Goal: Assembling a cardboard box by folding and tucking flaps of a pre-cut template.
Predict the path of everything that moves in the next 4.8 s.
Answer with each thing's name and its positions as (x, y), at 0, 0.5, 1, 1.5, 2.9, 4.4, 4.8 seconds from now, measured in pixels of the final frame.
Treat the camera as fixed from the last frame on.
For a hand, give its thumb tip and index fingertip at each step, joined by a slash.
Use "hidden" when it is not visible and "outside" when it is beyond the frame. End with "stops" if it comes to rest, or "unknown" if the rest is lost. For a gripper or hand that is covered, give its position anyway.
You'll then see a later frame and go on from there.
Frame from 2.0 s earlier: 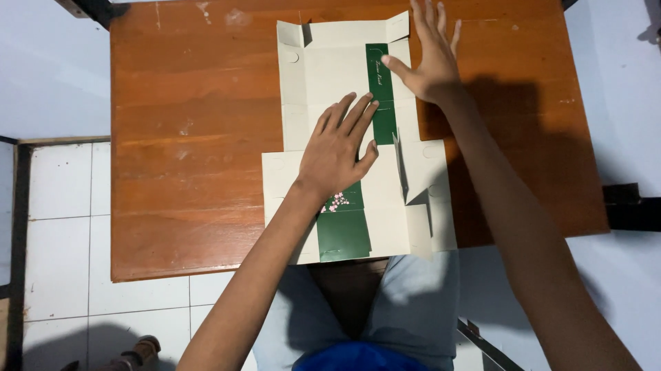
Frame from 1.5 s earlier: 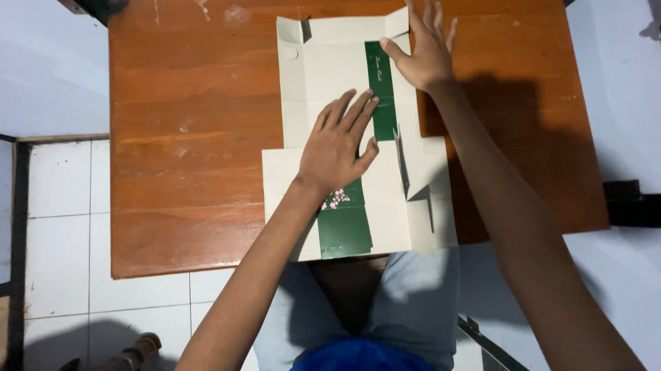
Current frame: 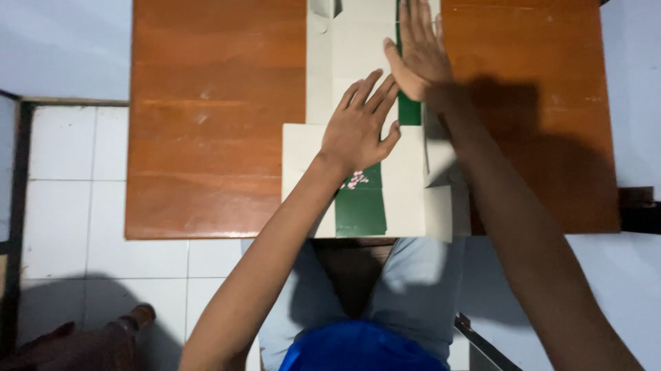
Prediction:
green and cream cardboard box template with blossom print: (384, 113) (384, 116) (379, 121) (378, 126) (380, 123) (377, 119) (378, 118)
left hand: (401, 122)/(402, 78) (398, 124)/(400, 94) (292, 115)/(300, 98) (299, 120)/(302, 106) (324, 147)/(335, 125) (318, 147)/(332, 127) (318, 147)/(333, 128)
right hand: (387, 38)/outside (383, 49)/(406, 12) (399, 9)/outside (301, 116)/(332, 91) (334, 109)/(328, 33) (299, 62)/(348, 44) (306, 66)/(345, 48)

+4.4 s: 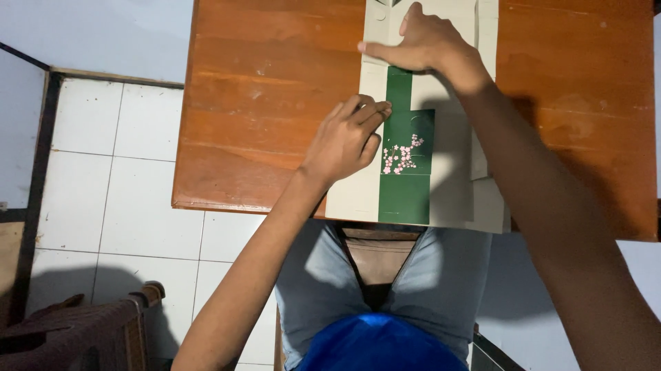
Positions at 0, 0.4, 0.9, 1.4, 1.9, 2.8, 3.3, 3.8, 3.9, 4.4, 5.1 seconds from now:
left hand: (372, 130)/(387, 111) (371, 131)/(388, 112) (371, 130)/(389, 111) (371, 130)/(388, 110) (371, 130)/(389, 111) (383, 88)/(397, 62) stops
right hand: (361, 45)/(406, 32) (368, 49)/(404, 36) (407, 49)/(418, 24) (408, 50)/outside (407, 49)/outside (402, 62)/outside (390, 45)/outside (391, 35)/outside (391, 32)/outside (392, 5)/outside (394, 9)/outside

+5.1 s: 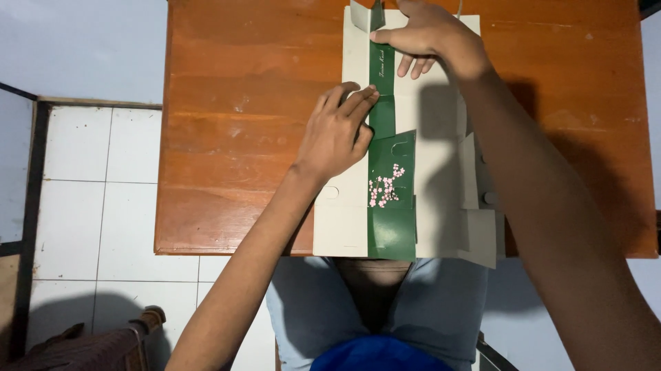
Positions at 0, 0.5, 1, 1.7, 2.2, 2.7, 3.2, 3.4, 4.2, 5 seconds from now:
green and cream cardboard box template with blossom print: (417, 132) (420, 136) (433, 152) (436, 164) (443, 156) (443, 156) (453, 155) (458, 155) (461, 157) (456, 158)
left hand: (362, 122)/(376, 95) (364, 128)/(378, 86) (386, 200)/(411, 182) (395, 239)/(376, 186) (392, 192)/(408, 163) (483, 220)/(496, 197) (488, 222)/(497, 197) (488, 219)/(503, 196) (483, 214)/(489, 196) (488, 217)/(492, 196)
right hand: (371, 38)/(394, 17) (406, 61)/(426, 44) (512, 212)/(495, 181) (488, 250)/(504, 192) (490, 213)/(490, 173) (498, 210)/(508, 164) (512, 190)/(497, 197) (509, 192)/(498, 208) (516, 216)/(490, 196) (491, 194)/(486, 204)

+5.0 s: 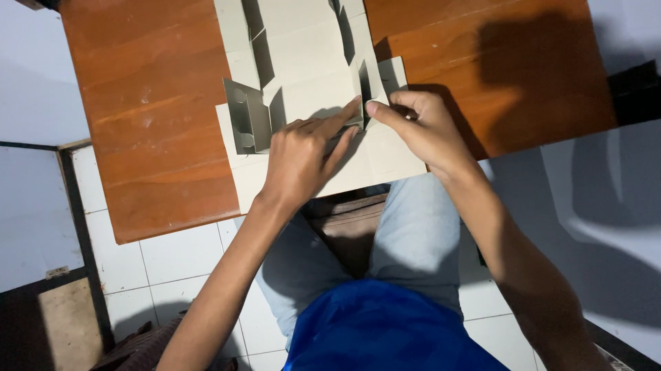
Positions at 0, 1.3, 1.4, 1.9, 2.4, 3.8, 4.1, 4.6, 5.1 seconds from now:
green and cream cardboard box template with blossom print: (310, 78) (307, 79) (308, 79) (304, 79) (299, 78) (260, 94) (257, 98) stops
left hand: (357, 128)/(361, 107) (352, 126)/(355, 101) (353, 126)/(358, 102) (352, 126)/(355, 101) (354, 127)/(351, 106) (233, 141)/(245, 139) stops
right hand: (366, 105)/(371, 118) (367, 103)/(372, 112) (365, 103)/(372, 113) (379, 107)/(378, 110) (362, 113)/(367, 115) (248, 136)/(261, 131) stops

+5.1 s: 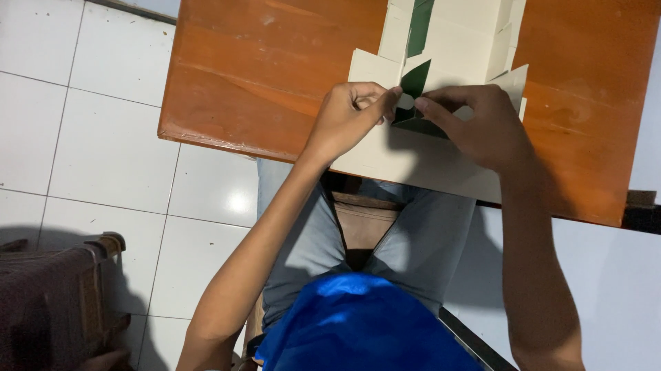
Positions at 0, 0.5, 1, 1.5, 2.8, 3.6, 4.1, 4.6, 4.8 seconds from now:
green and cream cardboard box template with blossom print: (455, 70) (457, 65) (466, 66) (474, 46) (484, 73) (477, 71) (474, 71) (466, 68) (466, 68)
left hand: (397, 92)/(400, 105) (402, 95)/(388, 110) (410, 102)/(396, 113) (441, 86)/(414, 32) (492, 69)/(490, 48) (530, 109)/(518, 93) (512, 104)/(512, 92) (503, 92)/(504, 84) (499, 97)/(503, 89)
right hand: (418, 98)/(419, 98) (420, 101)/(420, 112) (420, 106)/(417, 113) (518, 21)/(522, 41) (519, 83)/(527, 70) (518, 81)/(519, 67) (520, 81)/(519, 69) (517, 88)/(501, 99) (519, 88)/(500, 98)

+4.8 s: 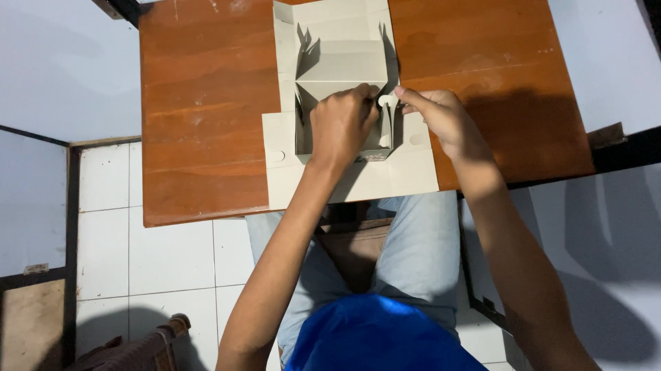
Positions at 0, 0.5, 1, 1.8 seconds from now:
green and cream cardboard box template with blossom print: (343, 95) (344, 94) (348, 98) (350, 152)
left hand: (370, 107)/(371, 100) (376, 112)/(372, 104) (388, 124)/(384, 108) (356, 122)/(360, 105)
right hand: (398, 91)/(399, 101) (397, 88)/(396, 99) (389, 102)/(387, 101) (374, 120)/(367, 104)

